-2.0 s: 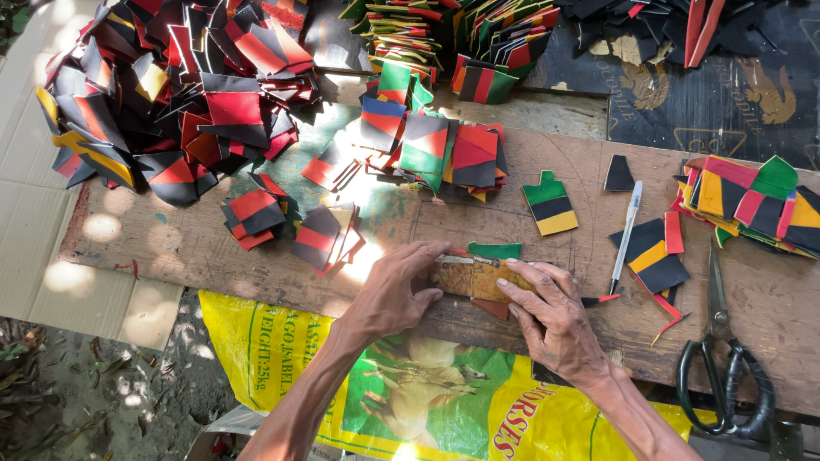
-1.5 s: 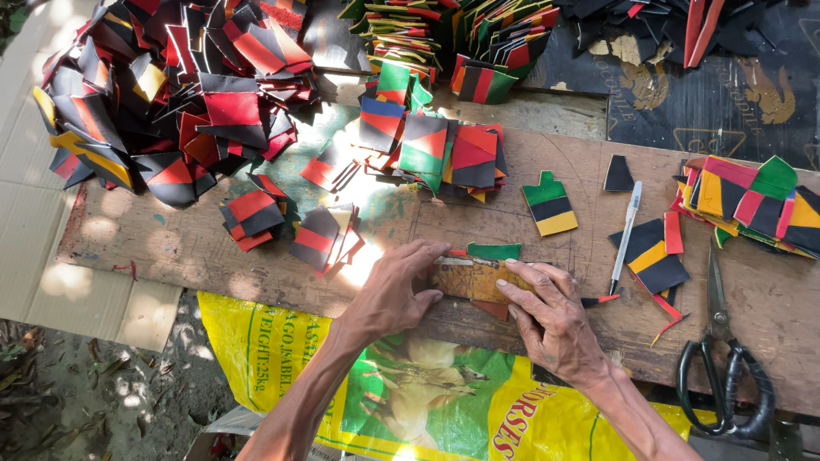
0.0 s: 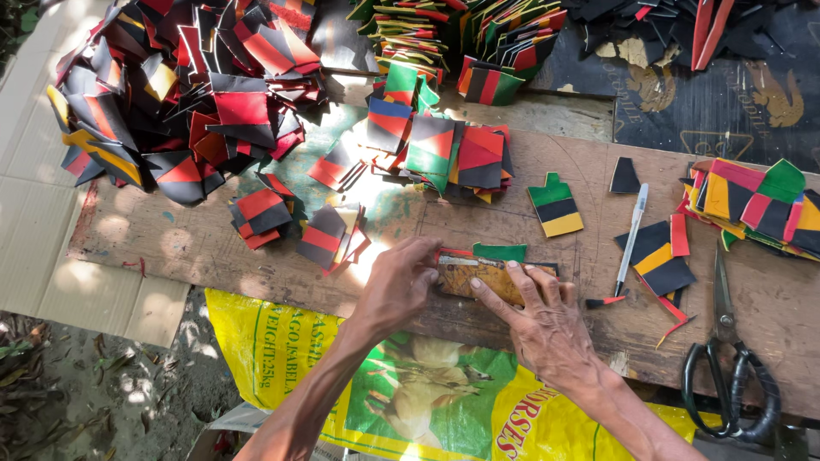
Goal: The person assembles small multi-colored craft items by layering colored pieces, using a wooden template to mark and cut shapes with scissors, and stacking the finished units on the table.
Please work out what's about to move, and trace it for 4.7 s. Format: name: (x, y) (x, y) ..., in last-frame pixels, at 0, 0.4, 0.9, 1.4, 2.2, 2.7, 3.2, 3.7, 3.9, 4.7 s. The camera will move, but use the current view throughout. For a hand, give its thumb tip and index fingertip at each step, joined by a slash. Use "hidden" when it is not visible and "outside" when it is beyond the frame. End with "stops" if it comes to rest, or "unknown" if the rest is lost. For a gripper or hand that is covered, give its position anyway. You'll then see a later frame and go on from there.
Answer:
wooden template: (487, 282) (500, 283) (516, 284) (514, 282) (505, 280) (504, 283) (504, 281) (504, 279) (503, 280) (508, 284)
left hand: (434, 275)/(442, 244) (465, 301)/(492, 279) (469, 292)/(518, 279) (469, 299)/(502, 278) (452, 287)/(470, 276) (452, 290)/(471, 277) (445, 292)/(480, 271) (444, 294)/(485, 274) (442, 287)/(500, 276) (451, 289)/(504, 277)
right hand: (520, 320)/(476, 285) (518, 318)/(500, 287) (563, 331)/(580, 279) (559, 330)/(551, 293) (556, 307)/(552, 296) (555, 309)/(553, 297) (583, 293)/(567, 260) (578, 303)/(543, 286) (596, 300)/(543, 286) (565, 307)/(542, 292)

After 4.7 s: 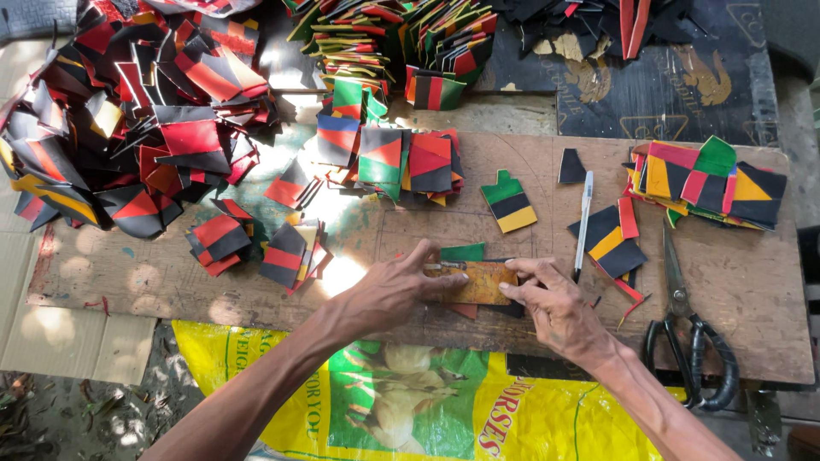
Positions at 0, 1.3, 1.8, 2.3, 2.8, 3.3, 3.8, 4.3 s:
wooden template: (471, 282) (458, 282) (464, 284) (470, 281) (482, 281) (474, 279) (473, 278) (439, 276)
white ballpoint pen: (583, 225) (583, 225) (583, 225) (583, 225) (583, 225) (583, 225) (583, 225) (591, 211)
left hand: (417, 294)/(466, 276) (376, 274)/(398, 252) (397, 290)/(409, 255) (444, 286)/(462, 266) (458, 310)/(495, 281) (461, 316)/(479, 272) (463, 271)/(470, 257) (573, 241)/(569, 222)
right hand: (528, 298)/(504, 286) (472, 330)/(427, 278) (464, 330)/(432, 280) (476, 328)/(462, 295) (511, 316)/(530, 247) (489, 307)/(491, 270) (462, 322)/(453, 272) (435, 319)/(437, 275)

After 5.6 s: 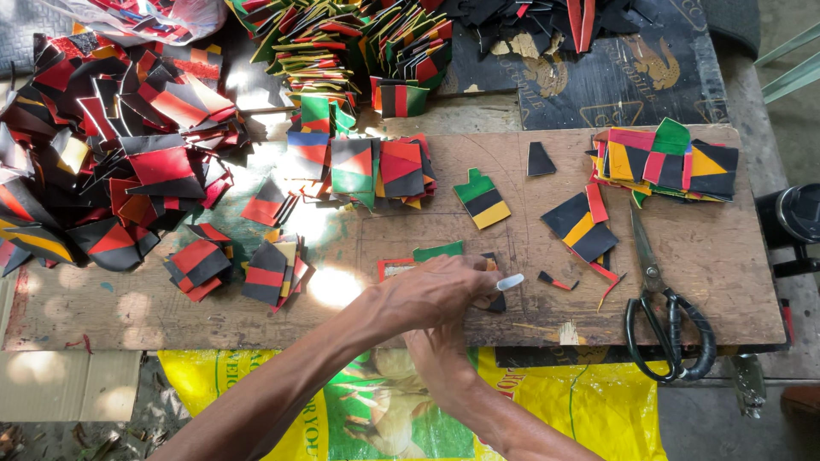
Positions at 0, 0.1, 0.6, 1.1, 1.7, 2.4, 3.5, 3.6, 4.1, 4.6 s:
wooden template: (416, 274) (410, 273) (404, 275) (403, 274) (403, 273) hidden (486, 277) (487, 275) (466, 275) (465, 274)
white ballpoint pen: (500, 286) (504, 293) (528, 288) (525, 280) (524, 278) (513, 237) (510, 223) (509, 226) (456, 230) (444, 228)
left hand: (485, 297)/(489, 296) (486, 301)/(494, 298) (497, 302)/(512, 297) (491, 295)/(520, 286) (491, 289)/(525, 279) (508, 255)/(511, 256) (507, 234)/(506, 238) (507, 235)/(506, 237) (454, 262)/(459, 247) (455, 251)/(456, 243)
right hand: (414, 324)/(410, 292) (415, 325)/(410, 293) (417, 326)/(414, 294) (420, 330)/(416, 298) (423, 328)/(419, 296) (418, 319)/(413, 286) (422, 319)/(412, 283) (423, 321)/(414, 281) (428, 319)/(413, 278) (436, 320)/(416, 279)

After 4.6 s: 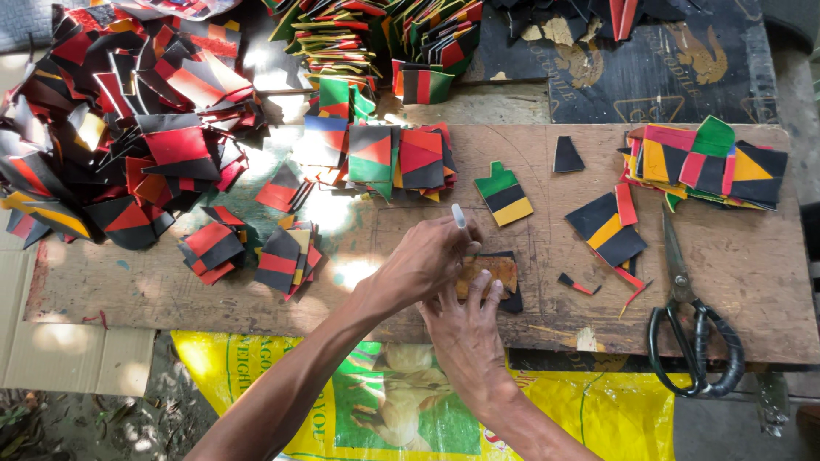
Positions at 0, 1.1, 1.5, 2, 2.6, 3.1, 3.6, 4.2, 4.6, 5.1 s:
wooden template: (479, 274) (456, 282) (458, 283) (457, 283) (456, 282) (458, 282) (457, 281) stops
white ballpoint pen: (460, 225) (354, 242) (374, 242) (369, 254) (371, 283) (363, 291) (371, 295) (384, 299) (352, 287) (398, 307)
left hand: (471, 251)/(473, 242) (378, 249)/(380, 250) (391, 257)/(391, 252) (393, 262)/(399, 253) (386, 280)/(387, 268) (381, 293)/(385, 283) (384, 297)/(387, 287) (388, 302)/(396, 288) (387, 297)/(385, 291) (416, 309)/(422, 298)
right hand: (447, 320)/(428, 277) (449, 326)/(415, 273) (448, 326)/(415, 273) (449, 326)/(416, 273) (448, 324)/(416, 274) (449, 324)/(416, 273) (450, 325)/(417, 274) (451, 325)/(416, 275) (468, 316)/(431, 282) (478, 300)/(445, 291)

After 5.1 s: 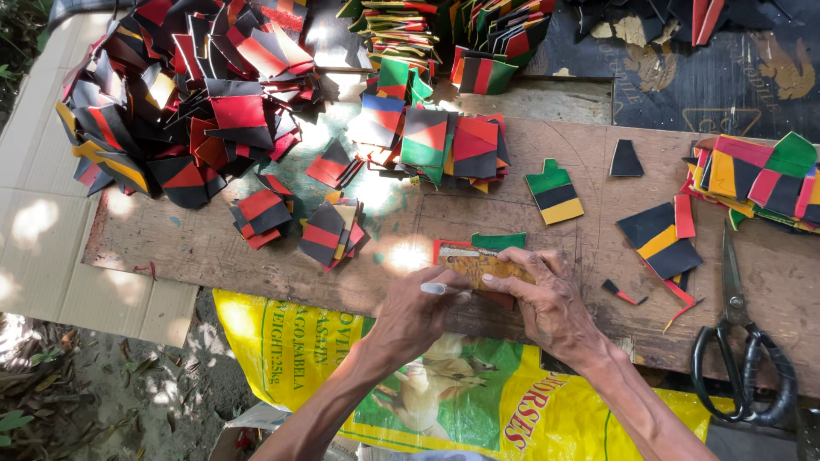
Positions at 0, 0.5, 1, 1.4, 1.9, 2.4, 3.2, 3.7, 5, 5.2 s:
wooden template: (495, 270) (496, 269) (498, 271) (495, 270) (500, 273) (500, 270) (494, 268) (495, 272) (608, 309) (629, 316)
white ballpoint pen: (439, 289) (442, 288) (457, 281) (464, 251) (505, 262) (523, 279) (558, 299) (362, 250) (382, 266) (382, 266)
left hand: (457, 294)/(465, 284) (452, 302)/(465, 283) (440, 295)/(456, 283) (474, 277)/(477, 271) (489, 289)/(510, 270) (520, 301)/(523, 287) (540, 315)/(559, 300) (387, 267)/(388, 278) (428, 292)/(428, 286) (450, 306)/(460, 287)
right hand: (520, 294)/(488, 280) (520, 293)/(489, 279) (518, 291)/(494, 280) (530, 291)/(502, 277) (535, 289)/(503, 276) (549, 288)/(512, 254) (540, 292)/(514, 250) (517, 297)/(509, 255) (573, 298)/(579, 281) (508, 283)/(520, 238)

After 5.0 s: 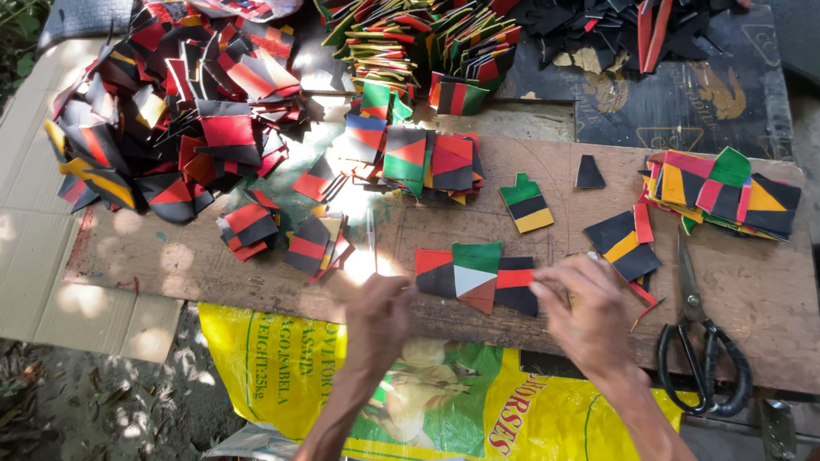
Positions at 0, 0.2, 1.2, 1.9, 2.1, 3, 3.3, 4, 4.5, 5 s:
wooden template: (568, 303) (589, 309) stops
black-handled scissors: (694, 314) (694, 314) (694, 314) (688, 397) (606, 381) (531, 344) stops
green, white and red patchwork piece: (477, 275) (477, 275) (478, 265) (490, 242) (490, 239) (506, 257) stops
left hand: (408, 291)/(408, 286) (429, 304)/(437, 286) (479, 276)/(470, 256) (491, 251)/(485, 228) (493, 247)/(486, 219) (511, 268)/(500, 232) (512, 269)/(503, 232) (514, 272)/(506, 231) stops
right hand: (539, 292)/(543, 275) (482, 281)/(490, 239) (694, 371)/(729, 352) (644, 396)/(632, 373) (575, 402)/(567, 381) (496, 367)/(514, 358) (496, 368)/(514, 357) (511, 364)/(516, 367) (515, 365)/(516, 369) (518, 360)/(518, 370)

